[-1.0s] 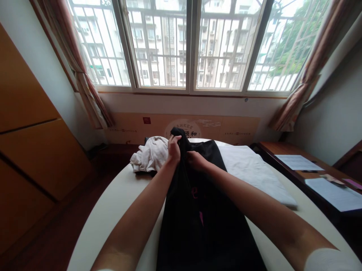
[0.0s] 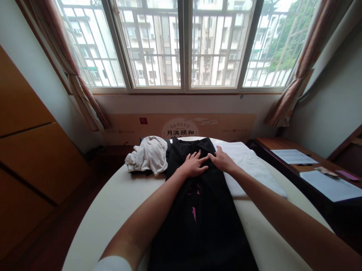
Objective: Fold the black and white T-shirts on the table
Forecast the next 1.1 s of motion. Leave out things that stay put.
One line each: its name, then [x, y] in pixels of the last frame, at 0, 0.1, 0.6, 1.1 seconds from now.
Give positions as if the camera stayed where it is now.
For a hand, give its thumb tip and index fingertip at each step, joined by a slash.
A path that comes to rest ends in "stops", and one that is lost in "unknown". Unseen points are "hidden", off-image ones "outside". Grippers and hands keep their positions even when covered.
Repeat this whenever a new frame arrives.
left hand: [208, 168]/[209, 157] [208, 171]/[213, 159] [175, 151]/[173, 148] [170, 145]/[170, 145]
right hand: [209, 155]/[215, 147] [203, 149]/[211, 144] [211, 143]/[212, 144] [208, 139]/[209, 141]

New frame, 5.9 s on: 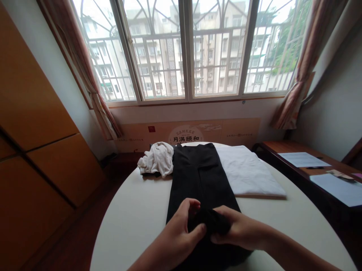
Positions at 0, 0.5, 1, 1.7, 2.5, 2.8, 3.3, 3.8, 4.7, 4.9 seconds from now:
black T-shirt with pink print: [201, 196] [201, 202] [203, 214] [201, 185] [197, 181] [196, 181] [197, 194] [190, 211] [198, 216] [198, 215]
right hand: [213, 249]/[207, 230] outside/[221, 263] [242, 250]/[222, 220] [208, 154]/[207, 155] [202, 172]/[201, 161] [204, 201]/[203, 183] [209, 232]/[208, 202] [212, 243]/[205, 208] [208, 177]/[209, 167] [208, 174]/[210, 165]

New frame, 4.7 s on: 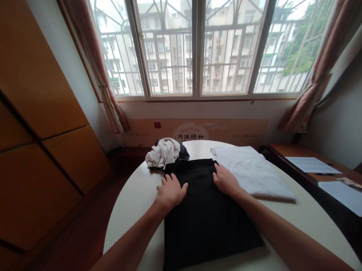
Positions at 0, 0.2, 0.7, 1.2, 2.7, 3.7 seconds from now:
black T-shirt with pink print: [204, 211] [203, 210] [205, 207] [229, 165] [250, 167] [250, 170]
left hand: [185, 183]/[171, 175] [177, 179]/[167, 175] [183, 179]/[180, 178] [206, 147]/[207, 148] [230, 178]/[229, 182] [228, 184]/[221, 177]
right hand: [214, 174]/[216, 165] [215, 171]/[217, 163] [211, 174]/[211, 174] [247, 142]/[242, 141] [269, 176]/[274, 177] [232, 163]/[236, 156]

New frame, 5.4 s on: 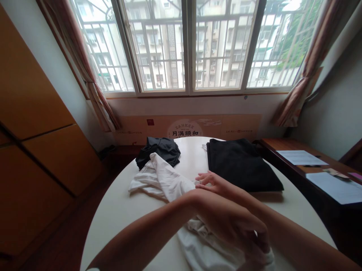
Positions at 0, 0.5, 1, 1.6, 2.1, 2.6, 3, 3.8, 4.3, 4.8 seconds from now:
white T-shirt: [180, 192] [201, 199] [204, 190] [203, 177] [196, 165] [185, 161] [190, 167] [192, 163] [191, 166] [186, 161]
left hand: [257, 260]/[257, 252] [205, 186]/[208, 176] [195, 158]/[197, 162] [182, 153]/[180, 151] [199, 177]/[198, 179] [177, 139]/[174, 142] [165, 137]/[158, 142] [171, 136]/[170, 136] [161, 160]/[157, 160] [146, 140]/[146, 141]

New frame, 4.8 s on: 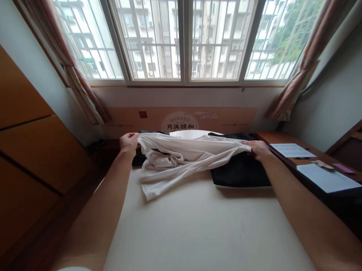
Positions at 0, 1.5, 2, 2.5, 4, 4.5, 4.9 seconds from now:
white T-shirt: [184, 157] [189, 192] [192, 194] [192, 187] hidden hidden [188, 197]
left hand: [139, 134]/[139, 134] [132, 140]/[132, 139] [166, 143]/[170, 136] [167, 130]/[169, 131] unknown
right hand: [240, 140]/[245, 142] outside [208, 139]/[208, 136] [213, 132]/[212, 132] unknown

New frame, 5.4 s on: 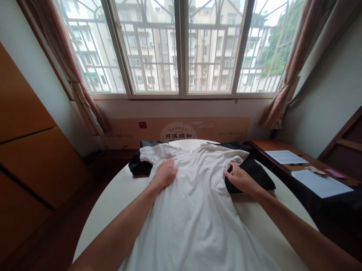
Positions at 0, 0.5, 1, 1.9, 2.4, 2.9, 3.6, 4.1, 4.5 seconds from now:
left hand: [176, 167]/[175, 159] [173, 168]/[171, 159] [177, 170]/[171, 160] [139, 154]/[137, 153] [142, 156]/[139, 157] [141, 157]/[137, 157] [183, 172]/[179, 163] [182, 154]/[179, 150] [181, 151]/[178, 148]
right hand: [224, 170]/[226, 163] [236, 176]/[230, 174] [234, 167]/[235, 159] [245, 150]/[244, 149] [234, 154]/[239, 156] [243, 154]/[249, 150] [212, 161]/[216, 154] [199, 154]/[201, 147] [203, 152]/[206, 146]

